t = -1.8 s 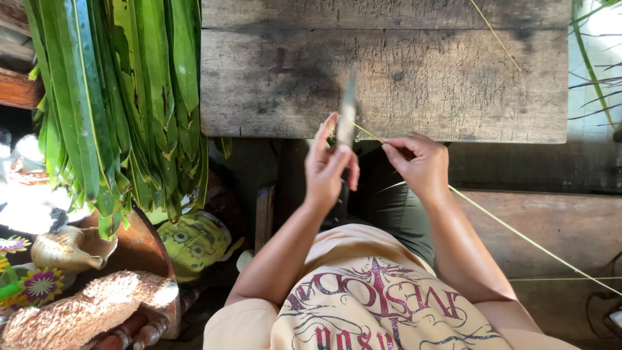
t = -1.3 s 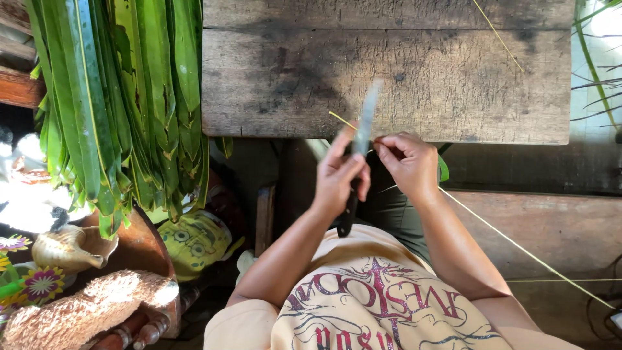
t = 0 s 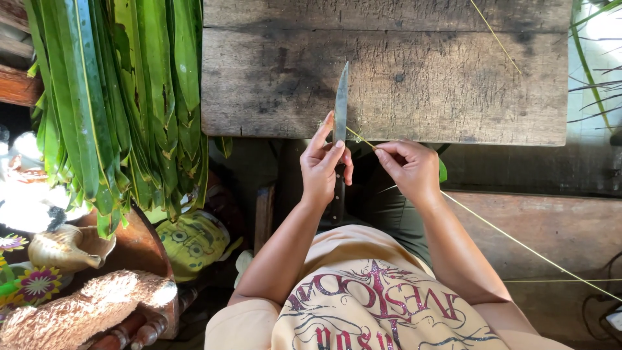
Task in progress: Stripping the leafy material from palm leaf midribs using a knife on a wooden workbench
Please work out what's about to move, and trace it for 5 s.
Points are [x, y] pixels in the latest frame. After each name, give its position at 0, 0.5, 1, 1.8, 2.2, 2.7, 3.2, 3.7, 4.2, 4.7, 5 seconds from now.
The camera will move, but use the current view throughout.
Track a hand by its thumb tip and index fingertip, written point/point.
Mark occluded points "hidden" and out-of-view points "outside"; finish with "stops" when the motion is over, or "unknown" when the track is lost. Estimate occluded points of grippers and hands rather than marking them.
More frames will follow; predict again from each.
black-handled knife: [339, 144] [347, 149] [341, 146] [339, 144] [365, 168] [336, 150] [342, 150] [352, 157] [348, 156] [350, 157] [336, 151]
thin yellow-green palm midrib: [480, 218] [476, 217] [470, 214] [430, 185] [432, 183] [452, 194] [410, 169] [419, 174] [423, 174] [392, 156] [400, 160]
left hand: [342, 144]/[330, 114] [349, 150]/[333, 112] [343, 146]/[333, 113] [338, 146]/[331, 118] [367, 167]/[364, 133] [337, 150]/[331, 126] [344, 150]/[336, 119] [354, 155]/[348, 124] [353, 156]/[342, 123] [353, 159]/[345, 132] [338, 150]/[331, 127]

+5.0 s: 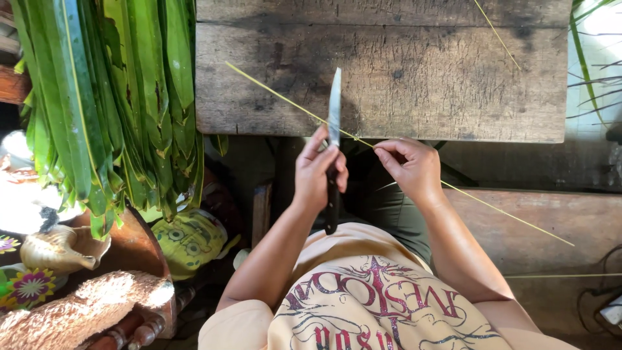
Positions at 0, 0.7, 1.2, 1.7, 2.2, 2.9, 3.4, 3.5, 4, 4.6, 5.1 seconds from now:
black-handled knife: [333, 150] [347, 153] [328, 137] [340, 141] [331, 138] [329, 139] [305, 124] [301, 124] [340, 146] [360, 158] [359, 157]
thin yellow-green palm midrib: [398, 159] [403, 161] [409, 166] [424, 175] [431, 177] [441, 181] [374, 144] [365, 140] [336, 121] [335, 114] [333, 113]
left hand: [335, 149]/[328, 125] [348, 153]/[345, 130] [329, 133]/[322, 112] [341, 140]/[332, 115] [334, 138]/[323, 109] [330, 137]/[318, 113] [307, 124]/[298, 109] [304, 125]/[293, 107] [342, 144]/[337, 118] [362, 157]/[361, 128] [358, 156]/[359, 130]

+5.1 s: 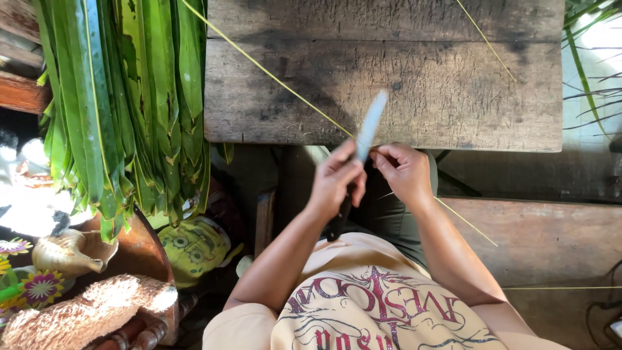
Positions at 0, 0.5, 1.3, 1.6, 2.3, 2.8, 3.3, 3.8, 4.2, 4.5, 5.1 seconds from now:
black-handled knife: [360, 164] [341, 152] [366, 175] [352, 164] [327, 150] [362, 171] [344, 159] [352, 162] [363, 170] [353, 163] [350, 164]
thin yellow-green palm midrib: [334, 122] [338, 129] [330, 123] [334, 126] [333, 134] [338, 129] [346, 140] [356, 142] [350, 139] [356, 144] [362, 150]
left hand: [358, 163]/[359, 139] [343, 150]/[337, 123] [370, 173]/[368, 142] [354, 162]/[350, 132] [330, 147]/[316, 118] [364, 170]/[357, 137] [346, 157]/[340, 131] [353, 160]/[347, 134] [367, 168]/[360, 139] [356, 161]/[348, 132] [351, 163]/[350, 145]

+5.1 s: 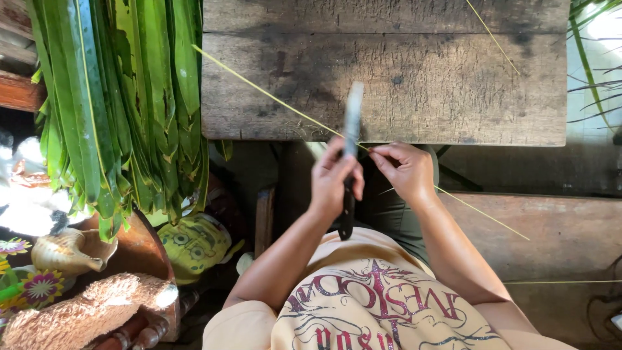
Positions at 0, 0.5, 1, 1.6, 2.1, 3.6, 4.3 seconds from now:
black-handled knife: [350, 159] [335, 148] [368, 179] [351, 162] [352, 164] [352, 167] [348, 164]
thin yellow-green palm midrib: [362, 146] [324, 121] [316, 119] [325, 117] [327, 116] [342, 136] [341, 132]
left hand: [351, 159]/[350, 140] [337, 144]/[333, 124] [373, 177]/[371, 145] [354, 160]/[352, 132] [355, 161]/[352, 132] [355, 162]/[350, 138] [351, 158]/[346, 134]
right hand: [374, 155]/[371, 153] [384, 162]/[378, 160] [381, 161]/[376, 159] [377, 158]/[373, 160] stops

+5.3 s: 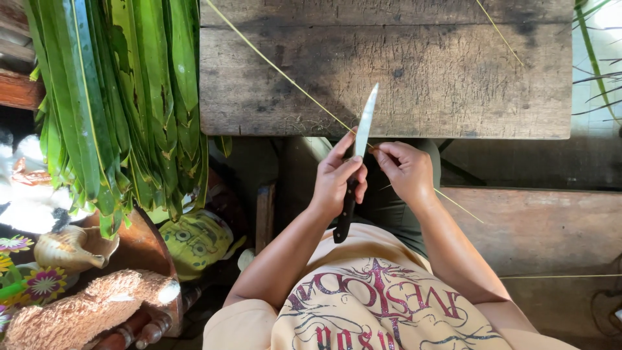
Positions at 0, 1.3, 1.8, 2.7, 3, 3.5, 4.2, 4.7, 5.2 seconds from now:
black-handled knife: [357, 161] [343, 151] [358, 160] [340, 149] [368, 172] [364, 167] [334, 146] [363, 176] [361, 160]
thin yellow-green palm midrib: [330, 114] [319, 114] [324, 108] [322, 111] [314, 102] [316, 108] [298, 85] [474, 41] [383, 148]
left hand: [360, 158]/[355, 128] [346, 147]/[337, 121] [361, 156]/[358, 131] [342, 143]/[338, 120] [373, 168]/[372, 139] [367, 163]/[365, 138] [335, 147]/[317, 116] [363, 182]/[363, 154] [361, 163]/[361, 132]
right hand: [378, 151]/[374, 155] [381, 150]/[376, 147] [383, 150]/[378, 152] [380, 149]/[376, 150] [384, 151]/[378, 153] [382, 152]/[377, 152] [388, 147]/[381, 141] [399, 128]/[399, 129] [379, 147]/[378, 155]

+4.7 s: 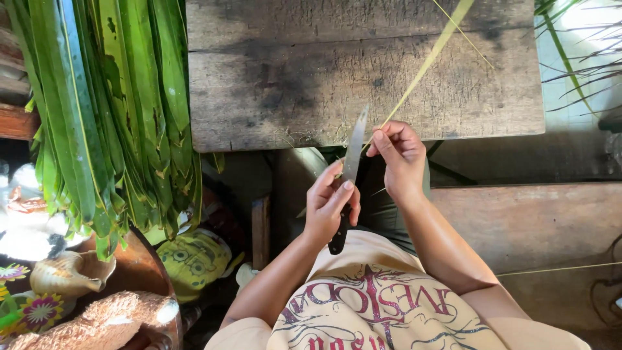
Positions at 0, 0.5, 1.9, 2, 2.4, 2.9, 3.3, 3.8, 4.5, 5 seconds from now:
black-handled knife: [348, 180] [345, 164] [342, 165] [349, 171] [343, 168] [325, 155] [300, 144] [353, 174] [352, 175] [348, 170]
thin yellow-green palm midrib: [437, 49] [366, 152] [303, 103] [297, 97] [303, 106] [292, 105] [292, 125] [298, 95] stops
left hand: [349, 186]/[347, 158] [345, 168]/[343, 138] [344, 165]/[342, 137] [350, 170]/[347, 140] [345, 167]/[342, 139] [326, 156]/[320, 131] [302, 145]/[289, 121] [354, 175]/[351, 141] [354, 175]/[352, 143] [348, 170]/[345, 141]
right hand: [379, 132]/[379, 134] [363, 152]/[362, 159] [354, 155]/[347, 155] [355, 157]/[348, 157] [355, 158]/[348, 159] [354, 162]/[347, 164] [362, 161]/[354, 163] [364, 160]/[357, 157] stops

